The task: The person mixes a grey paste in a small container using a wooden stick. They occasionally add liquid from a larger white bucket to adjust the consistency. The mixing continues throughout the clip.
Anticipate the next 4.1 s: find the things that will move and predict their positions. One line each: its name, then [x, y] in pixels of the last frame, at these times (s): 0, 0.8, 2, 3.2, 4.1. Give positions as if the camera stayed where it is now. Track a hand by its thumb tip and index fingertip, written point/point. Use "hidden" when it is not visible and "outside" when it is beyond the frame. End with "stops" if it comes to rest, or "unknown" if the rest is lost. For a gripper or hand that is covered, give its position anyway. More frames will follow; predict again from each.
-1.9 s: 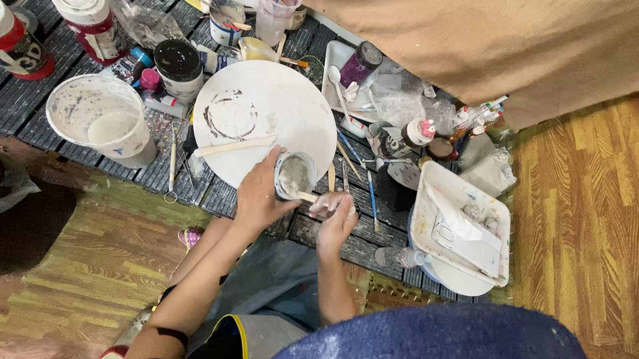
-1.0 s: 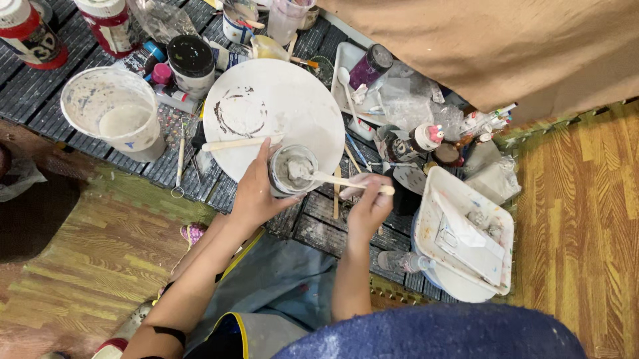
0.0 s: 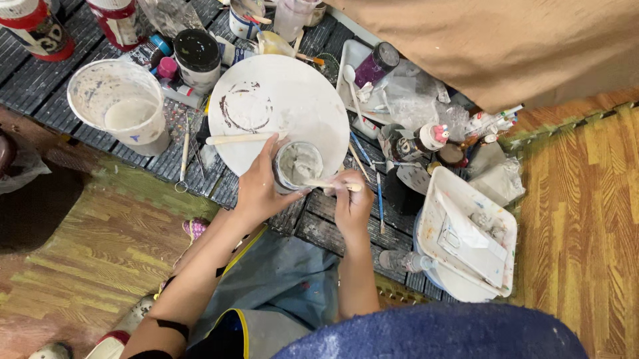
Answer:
wooden stick with paste-coated tip: [327, 183] [315, 203] [307, 204] [327, 194] [333, 168]
left hand: [306, 192]/[272, 134] [303, 197]/[284, 142] stops
right hand: [339, 179]/[337, 181] [314, 208]/[313, 205] [304, 213]/[305, 210] [354, 191]/[335, 200] [349, 160]/[349, 164]

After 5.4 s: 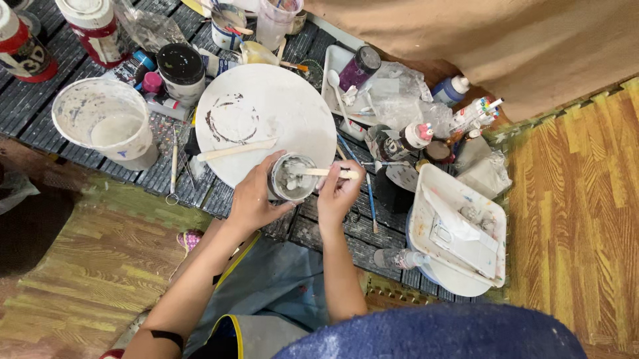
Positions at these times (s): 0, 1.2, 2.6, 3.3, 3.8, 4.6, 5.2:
small container of grey paste: [294, 177] [268, 156] [268, 156] [268, 156] [271, 147] [299, 86] [299, 86]
wooden stick with paste-coated tip: [323, 173] [297, 131] [307, 156] [282, 181] [295, 183] [311, 155] [318, 149]
large white paint-stained bucket: [105, 124] [105, 124] [221, 131] [211, 118] [209, 114] [244, 94] [255, 91]
left hand: [295, 202]/[278, 151] [225, 204]/[201, 175] [213, 146]/[212, 101] [205, 132]/[220, 88] [201, 130]/[213, 91] [226, 111]/[250, 74] [241, 96]/[266, 75]
right hand: [334, 166]/[340, 163] [308, 107]/[295, 100] [326, 157]/[316, 153] [272, 182]/[285, 161] [255, 182]/[298, 139] [307, 148]/[307, 141] [328, 147]/[322, 148]

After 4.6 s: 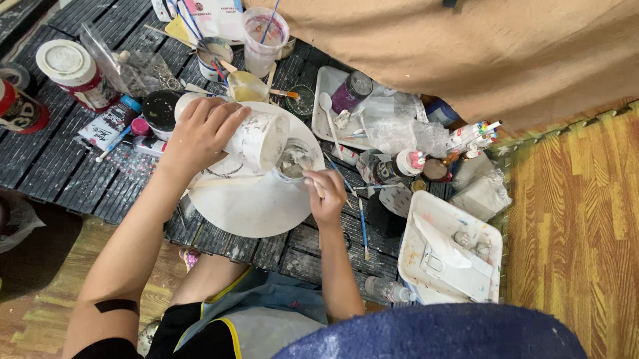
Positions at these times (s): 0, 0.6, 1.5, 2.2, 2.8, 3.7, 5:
small container of grey paste: [294, 162] [294, 162] [294, 162] [294, 162] [263, 185] [271, 202] [276, 199]
wooden stick with paste-coated tip: [313, 182] [320, 178] [307, 182] [313, 176] [307, 179] [323, 189] [324, 191]
large white paint-stained bucket: [240, 133] [251, 130] [214, 132] [85, 184] stops
left hand: [223, 144]/[245, 107] [238, 128]/[262, 107] [230, 152]/[200, 106] [137, 188]/[76, 184] [289, 212]/[254, 157] [288, 221]/[256, 171] [286, 222]/[264, 173]
right hand: [309, 175]/[309, 169] [331, 177]/[325, 177] [318, 182]/[314, 179] [328, 173]/[324, 172] [316, 174]/[313, 175] [341, 184]/[337, 193] [335, 188]/[332, 187]

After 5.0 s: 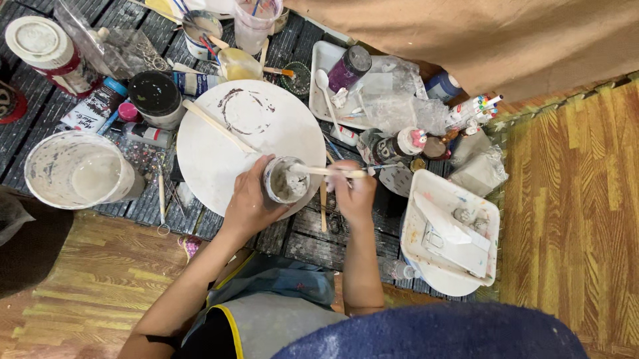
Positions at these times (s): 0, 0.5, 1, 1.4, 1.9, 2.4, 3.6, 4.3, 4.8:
wooden stick with paste-coated tip: [327, 172] [316, 192] [318, 176] [326, 182] [314, 189] [292, 207] [316, 185] [317, 175] [309, 196]
left hand: [290, 204]/[265, 155] [289, 202]/[254, 154] stops
right hand: [338, 168]/[335, 167] [327, 179]/[324, 190] [332, 167]/[328, 175] [340, 179]/[335, 180] [331, 178]/[320, 188] [306, 204]/[299, 205] [337, 170]/[321, 184] [342, 167]/[328, 175] [324, 188]/[313, 199]

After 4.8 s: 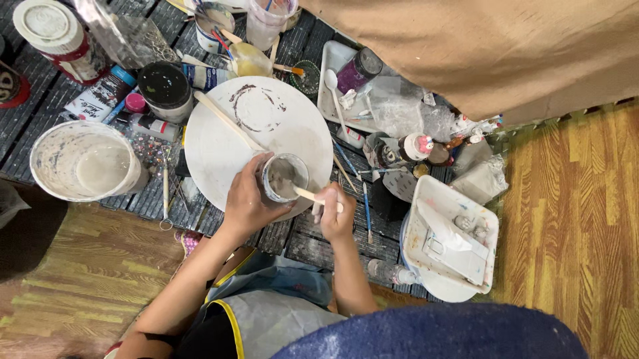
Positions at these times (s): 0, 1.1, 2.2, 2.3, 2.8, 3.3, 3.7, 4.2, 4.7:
wooden stick with paste-coated tip: [315, 197] [322, 172] [341, 188] [344, 190] [328, 188] [361, 187] [341, 183] [338, 191] [339, 182]
left hand: [292, 204]/[263, 155] [292, 207]/[269, 159] [296, 212]/[274, 162] [296, 213]/[273, 162] [296, 212]/[271, 157] [296, 211]/[273, 158] [298, 209]/[277, 158] [295, 209]/[270, 156] [298, 208]/[269, 157]
right hand: [331, 191]/[319, 200] [328, 162]/[332, 168] [365, 186]/[354, 191] [373, 188]/[360, 193] [354, 190]/[341, 191] [382, 195]/[373, 194] [365, 184]/[356, 184] [359, 187]/[349, 189] [364, 182]/[351, 183]

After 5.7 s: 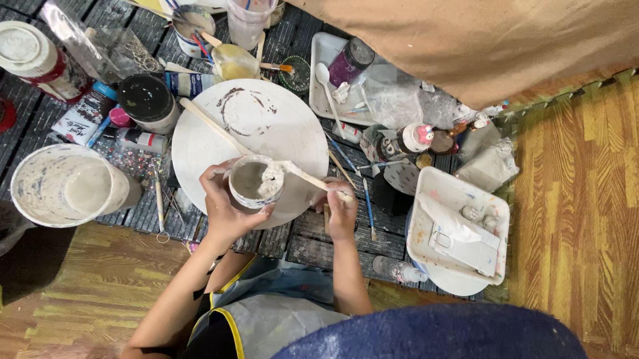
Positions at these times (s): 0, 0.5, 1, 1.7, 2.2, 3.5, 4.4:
small container of grey paste: [256, 182] [255, 182] [235, 177] [236, 178] [242, 177] [244, 177] [257, 190]
wooden stick with paste-coated tip: [313, 182] [316, 174] [305, 183] [294, 185] [310, 163] [293, 173] [279, 160]
left hand: [274, 201]/[225, 162] [275, 204]/[224, 164] [254, 199]/[205, 163] [252, 198]/[207, 162] [261, 201]/[213, 164] [264, 200]/[214, 165] [276, 209]/[225, 171]
right hand: [332, 191]/[328, 188] [331, 187]/[330, 181] [326, 193]/[322, 187] [315, 197]/[311, 190] [327, 179]/[323, 172] [321, 183]/[316, 182] [308, 202]/[310, 189]

